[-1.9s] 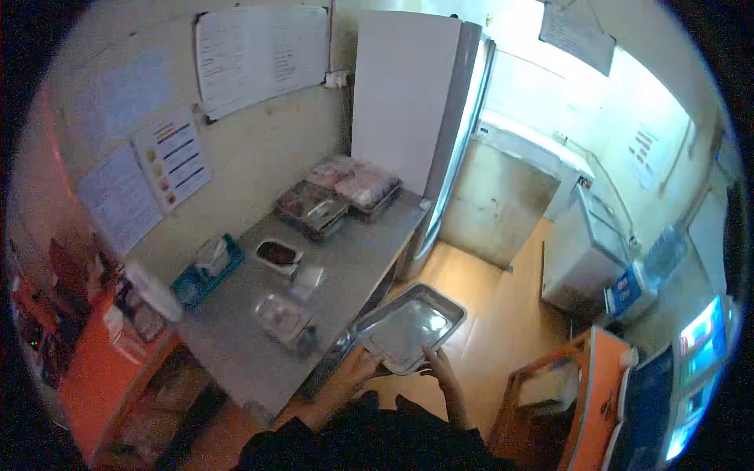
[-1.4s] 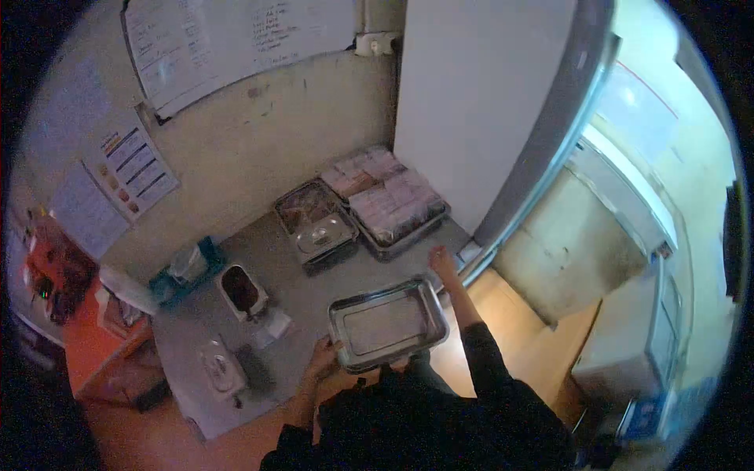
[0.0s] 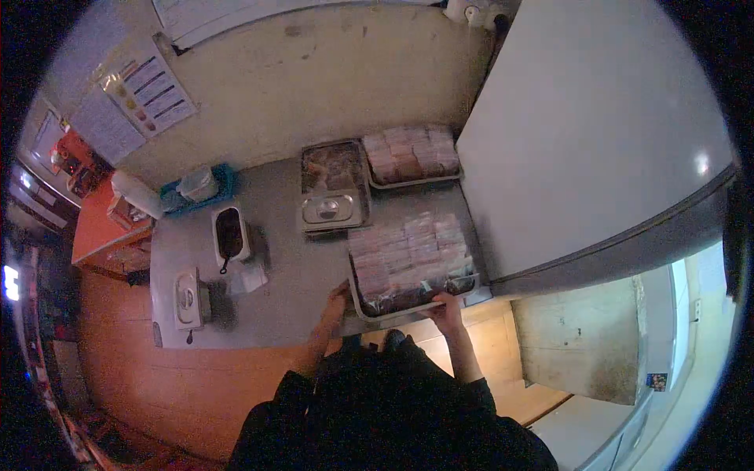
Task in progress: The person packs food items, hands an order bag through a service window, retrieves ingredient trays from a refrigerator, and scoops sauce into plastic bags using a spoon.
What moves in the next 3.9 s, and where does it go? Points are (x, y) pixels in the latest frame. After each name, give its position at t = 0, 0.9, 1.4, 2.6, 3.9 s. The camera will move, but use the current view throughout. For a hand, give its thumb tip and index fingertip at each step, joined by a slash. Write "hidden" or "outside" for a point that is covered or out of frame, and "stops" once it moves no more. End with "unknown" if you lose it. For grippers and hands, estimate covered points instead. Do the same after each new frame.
empty steel tray: (412, 286) (425, 286) (426, 288) (425, 217) (425, 217)
steel tray of pale pink packets: (410, 261) (422, 269) (423, 275) (424, 204) (424, 204)
small steel pan lid: (329, 210) (329, 210) (329, 210) (331, 212) (254, 271)
film-covered tray of dark sauce packets: (332, 178) (332, 178) (332, 178) (332, 178) (327, 201)
left hand: (347, 287)/(353, 283) (369, 291)/(365, 279) (374, 296)/(367, 278) (298, 219)/(275, 216) (272, 300)/(263, 303)
right hand: (438, 296)/(438, 298) (439, 303)/(445, 302) (447, 317)/(454, 315) (437, 258)/(443, 256) (341, 238)/(340, 243)

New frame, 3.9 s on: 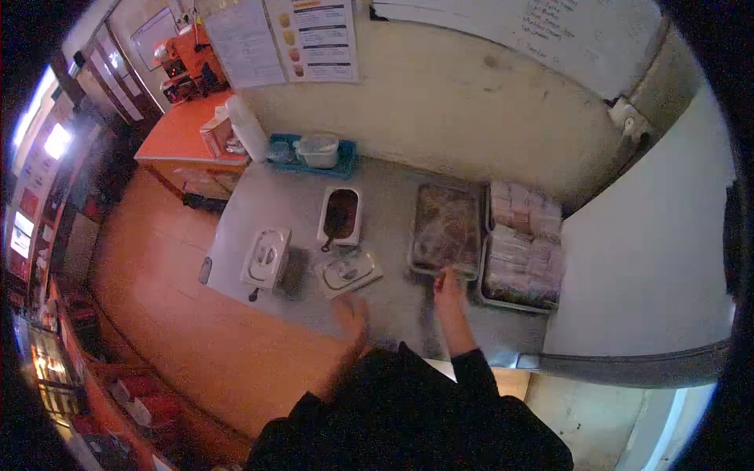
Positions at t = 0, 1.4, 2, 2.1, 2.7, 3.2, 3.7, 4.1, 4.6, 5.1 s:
film-covered tray of dark sauce packets: (447, 230) (127, 354) (77, 343) (76, 346) (55, 283) (48, 285) (49, 298) (52, 309) (48, 307) (45, 306)
bunch of dark sauce packets: hidden hidden hidden hidden hidden hidden (51, 284) (52, 302) (42, 300) (40, 298)
left hand: (358, 296)/(345, 294) (148, 385)/(149, 376) (93, 353)/(95, 357) (91, 351)/(95, 356) (56, 286)/(57, 288) (50, 281)/(51, 285) (49, 294)/(49, 297) (51, 302)/(51, 302) (47, 302)/(49, 306) (40, 299)/(41, 302)
right hand: (446, 268)/(443, 273) (128, 352)/(128, 325) (74, 319)/(68, 305) (72, 321)/(68, 311) (57, 265)/(57, 263) (48, 272)/(48, 272) (50, 287)/(50, 286) (51, 303)/(51, 305) (41, 299)/(41, 301) (39, 298)/(39, 300)

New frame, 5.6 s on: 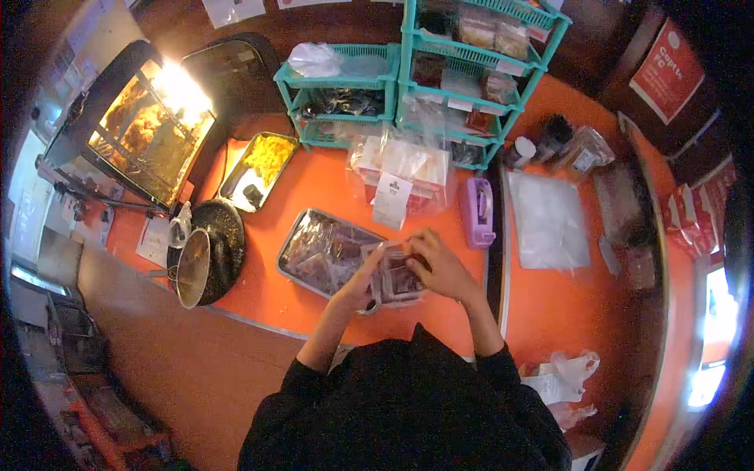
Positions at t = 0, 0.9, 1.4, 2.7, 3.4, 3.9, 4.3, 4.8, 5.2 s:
bunch of dark sauce packets: (398, 276) (409, 259) (406, 263) (426, 282) (425, 275) (404, 283) (389, 265) (407, 243) (436, 176)
left hand: (382, 245)/(406, 251) (385, 251)/(394, 240) (388, 255)/(400, 244) (417, 272)/(423, 255) (392, 252)/(419, 264) (384, 252)/(421, 265) (383, 266)/(393, 260) (389, 234)/(406, 228) (430, 172)/(415, 156)
right hand: (411, 259)/(413, 248) (442, 239)/(444, 233) (423, 254)/(435, 249) (433, 265)/(428, 263) (452, 257)/(444, 253) (414, 269)/(412, 264) (415, 247)/(424, 226) (415, 228)/(421, 220) (443, 171)/(442, 164)

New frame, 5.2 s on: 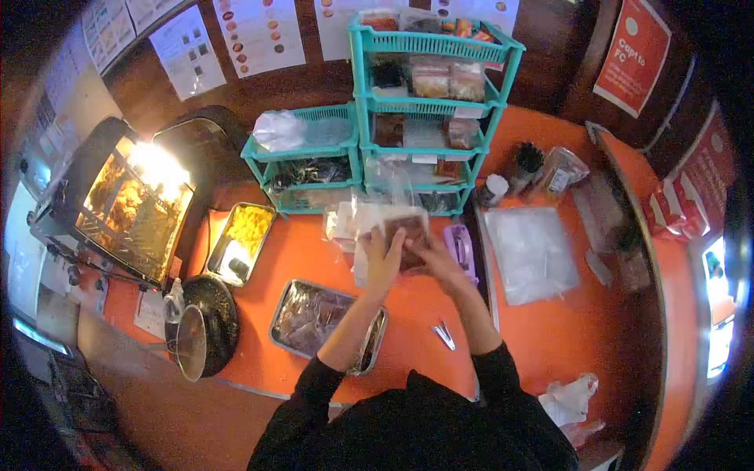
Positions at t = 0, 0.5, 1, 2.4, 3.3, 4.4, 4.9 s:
bunch of dark sauce packets: (406, 241) (388, 131) stops
bunch of dark sauce packets: hidden hidden hidden hidden (359, 343) (381, 336) (356, 342)
left hand: (400, 238)/(385, 223) (407, 244)/(406, 232) (400, 272)/(403, 265) (329, 364)/(324, 357) (354, 358)/(343, 350) (371, 326)/(384, 313) (358, 338)/(363, 326)
right hand: (411, 238)/(412, 227) (388, 116)/(397, 120) (385, 135)/(393, 120) (373, 322)/(381, 319) (368, 342)/(367, 333) (396, 344)/(393, 323) (406, 326)/(408, 322)

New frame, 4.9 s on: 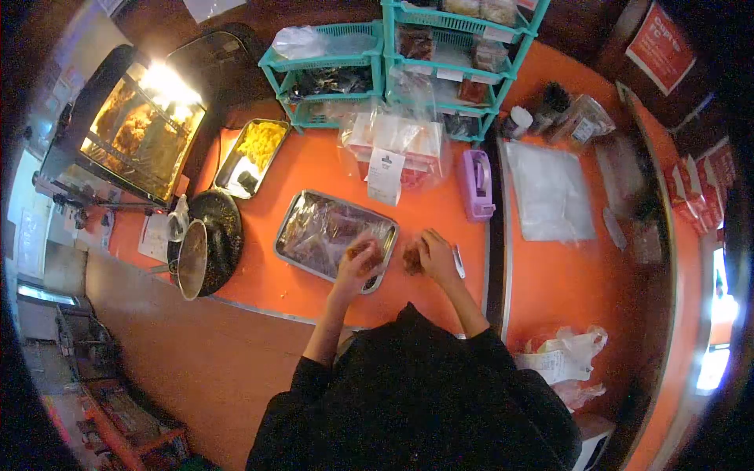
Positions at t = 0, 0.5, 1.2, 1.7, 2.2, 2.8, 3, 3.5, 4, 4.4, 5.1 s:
bunch of dark sauce packets: (364, 253) (397, 259) (403, 254) (401, 267) (381, 271) (362, 264) (368, 264) (374, 269) (377, 273) (373, 272) (403, 239)
left hand: (366, 249)/(372, 237) (402, 259)/(404, 249) (404, 267)/(400, 248) (391, 238)/(417, 256) (367, 249)/(388, 241) (363, 281)/(357, 241) (370, 278)/(368, 244) (365, 257)/(378, 244) (360, 257)/(377, 248) (368, 262)/(371, 249) (391, 220)/(402, 213)
right hand: (418, 242)/(420, 238) (417, 238)/(419, 243) (425, 244)/(426, 243) (398, 262)/(399, 241) (387, 257)/(397, 252) (425, 268)/(427, 249) (427, 268)/(425, 246) (418, 267)/(420, 249) (379, 296)/(372, 279) (421, 253)/(432, 240) (409, 213)/(427, 197)

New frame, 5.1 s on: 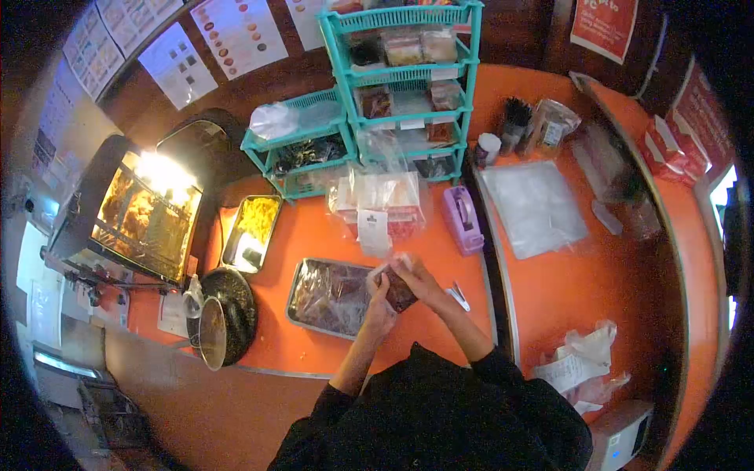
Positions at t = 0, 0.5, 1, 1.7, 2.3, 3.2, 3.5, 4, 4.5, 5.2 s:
film-covered tray of dark sauce packets: (337, 299) (337, 299) (336, 295) (339, 297) (342, 299) (333, 319) (271, 378) (191, 442) (146, 435) (118, 421)
bunch of dark sauce packets: (397, 288) (392, 107) (379, 102) (373, 102) (369, 102) hidden hidden hidden hidden hidden
left hand: (383, 274)/(393, 265) (374, 209)/(382, 204) (384, 281)/(390, 281) (388, 289)/(394, 286) (349, 324)/(330, 326) (358, 376)/(327, 368) (239, 422)/(237, 409) outside/(171, 465) (131, 460)/(133, 455) (111, 439)/(113, 437)
right hand: (398, 264)/(413, 245) (385, 103)/(390, 103) (371, 116)/(384, 100) (363, 102)/(371, 101) (375, 105)/(386, 90) (389, 332)/(393, 300) (303, 370)/(309, 347) (198, 449)/(182, 442) (139, 440)/(129, 439) (109, 423)/(103, 423)

